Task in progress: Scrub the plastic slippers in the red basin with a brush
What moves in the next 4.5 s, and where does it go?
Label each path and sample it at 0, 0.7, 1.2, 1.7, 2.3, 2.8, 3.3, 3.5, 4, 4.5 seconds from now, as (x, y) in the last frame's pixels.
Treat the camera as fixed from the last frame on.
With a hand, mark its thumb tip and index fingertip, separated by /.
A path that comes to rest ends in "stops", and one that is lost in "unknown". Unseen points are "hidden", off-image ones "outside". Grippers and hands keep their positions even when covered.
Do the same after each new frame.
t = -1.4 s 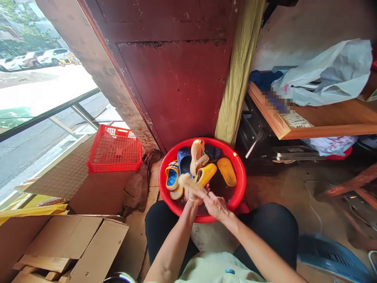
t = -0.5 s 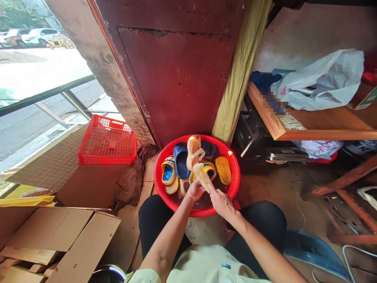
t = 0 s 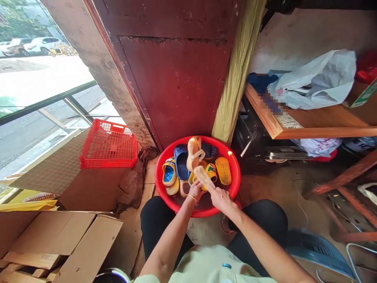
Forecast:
scrub brush: (204, 178) (216, 172) (213, 176) (203, 157) (222, 160) (215, 166) (216, 167) (217, 168) (198, 173) (201, 177)
yellow slipper with blue insole: (169, 173) (169, 173) (171, 170) (175, 171) (177, 174) (186, 171) (188, 171) (188, 174) (174, 175) (190, 172)
beige sandal with brown tread: (194, 153) (194, 153) (194, 153) (197, 154) (211, 161) (210, 163) (209, 159) stops
left hand: (205, 183)/(205, 179) (208, 190)/(206, 183) (177, 176)/(169, 169) (182, 182)/(176, 173) (185, 186)/(177, 174) (190, 189)/(188, 175) (196, 187)/(193, 175) (193, 185)/(190, 175) (182, 187)/(176, 177) (194, 189)/(191, 175)
right hand: (216, 192)/(211, 182) (224, 186)/(220, 178) (221, 189)/(216, 181) (209, 175)/(206, 165) (225, 171)/(221, 164) (219, 178)/(216, 169) unknown

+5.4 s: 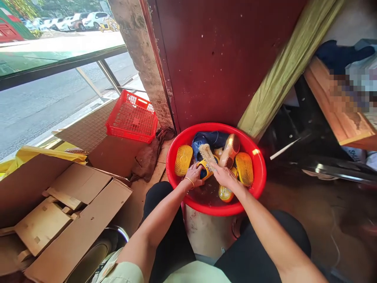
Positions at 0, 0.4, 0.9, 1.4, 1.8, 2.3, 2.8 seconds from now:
scrub brush: (209, 157) (227, 173) (227, 155) (220, 167) (222, 161) (213, 154) (210, 177)
yellow slipper with blue insole: (205, 168) (208, 166) (208, 164) (208, 162) (197, 153) (209, 161) (203, 154)
right hand: (216, 172)/(211, 163) (236, 187)/(229, 179) (228, 171)/(225, 162) (219, 176)/(219, 168) (228, 181)/(225, 169) (216, 174)/(213, 166) (220, 190)/(210, 178)

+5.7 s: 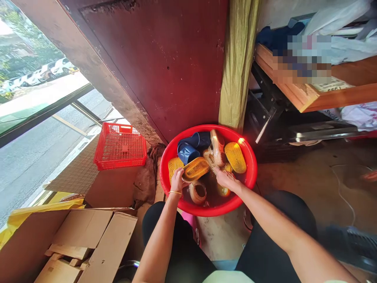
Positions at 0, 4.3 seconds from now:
scrub brush: (212, 164) (198, 162)
right hand: (220, 177)/(216, 168) (211, 181)/(206, 169)

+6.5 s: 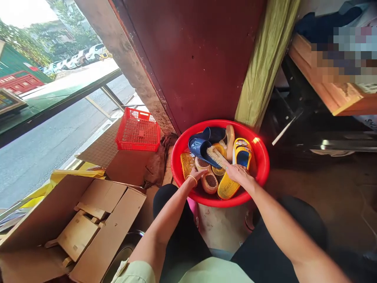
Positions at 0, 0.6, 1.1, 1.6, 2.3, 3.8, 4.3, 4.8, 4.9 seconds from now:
scrub brush: (219, 158) (221, 157) (223, 150) (221, 148) (225, 154) (225, 150) (197, 160) (216, 155) (221, 148)
beige sandal with brown tread: hidden (201, 168) (208, 170) (209, 171) (208, 163) (207, 154) (204, 151) (205, 157) (209, 157)
right hand: (229, 171)/(223, 160) (226, 171)/(224, 163) (227, 166)/(225, 157) (227, 164)/(225, 156) (231, 165)/(228, 157) (214, 163)/(223, 156) (212, 174)/(206, 164) (222, 170)/(218, 161) (227, 166)/(224, 156)

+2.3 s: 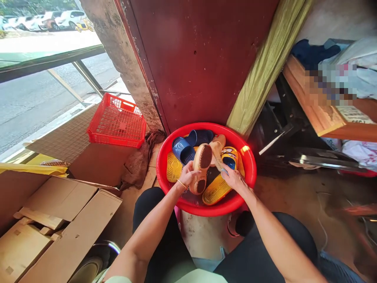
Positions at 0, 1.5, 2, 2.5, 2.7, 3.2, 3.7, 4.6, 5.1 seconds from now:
scrub brush: (217, 160) (217, 156) (187, 163) (207, 160) (214, 153) (214, 159) (204, 169) (187, 164) (190, 165)
beige sandal with brown tread: (200, 168) (200, 159) (197, 154) (197, 160) (201, 161) (205, 166) (202, 164) (193, 162) (194, 159)
left hand: (202, 171)/(199, 165) (194, 162)/(193, 163) (181, 160)/(186, 161) (185, 159)/(189, 164) (192, 162)/(193, 167) (207, 174)/(204, 174) (199, 164)/(202, 166) (183, 163)/(191, 161) (181, 165)/(186, 164)
right hand: (222, 171)/(220, 162) (205, 169)/(214, 161) (202, 179)/(196, 168) (213, 176)/(209, 166) (218, 172)/(215, 161) (218, 174)/(216, 165) (214, 187)/(209, 175) (201, 184)/(194, 172) (207, 181)/(199, 170)

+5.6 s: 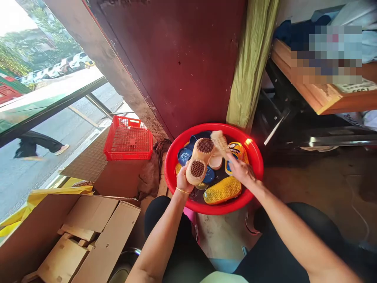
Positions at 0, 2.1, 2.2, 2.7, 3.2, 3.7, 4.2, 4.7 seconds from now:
scrub brush: (222, 146) (231, 151) (232, 153) (227, 150) (212, 161) (202, 175) (202, 175) (199, 177)
small yellow clog: hidden (197, 181) (198, 181) (200, 164) (202, 166) (198, 178) stops
beige sandal with brown tread: (200, 160) (217, 150) stops
left hand: (190, 164)/(197, 161) (196, 175)/(190, 175) (197, 177)/(192, 179) (199, 163)/(196, 156) (201, 157)/(199, 158) (196, 161)/(199, 162) (193, 161)/(197, 166) (190, 160)/(193, 164)
right hand: (229, 166)/(226, 156) (235, 166)/(233, 155) (235, 167)/(233, 156) (235, 168)/(234, 158) (218, 181)/(216, 171) (207, 190)/(204, 180) (210, 193)/(205, 182) (210, 197)/(204, 183)

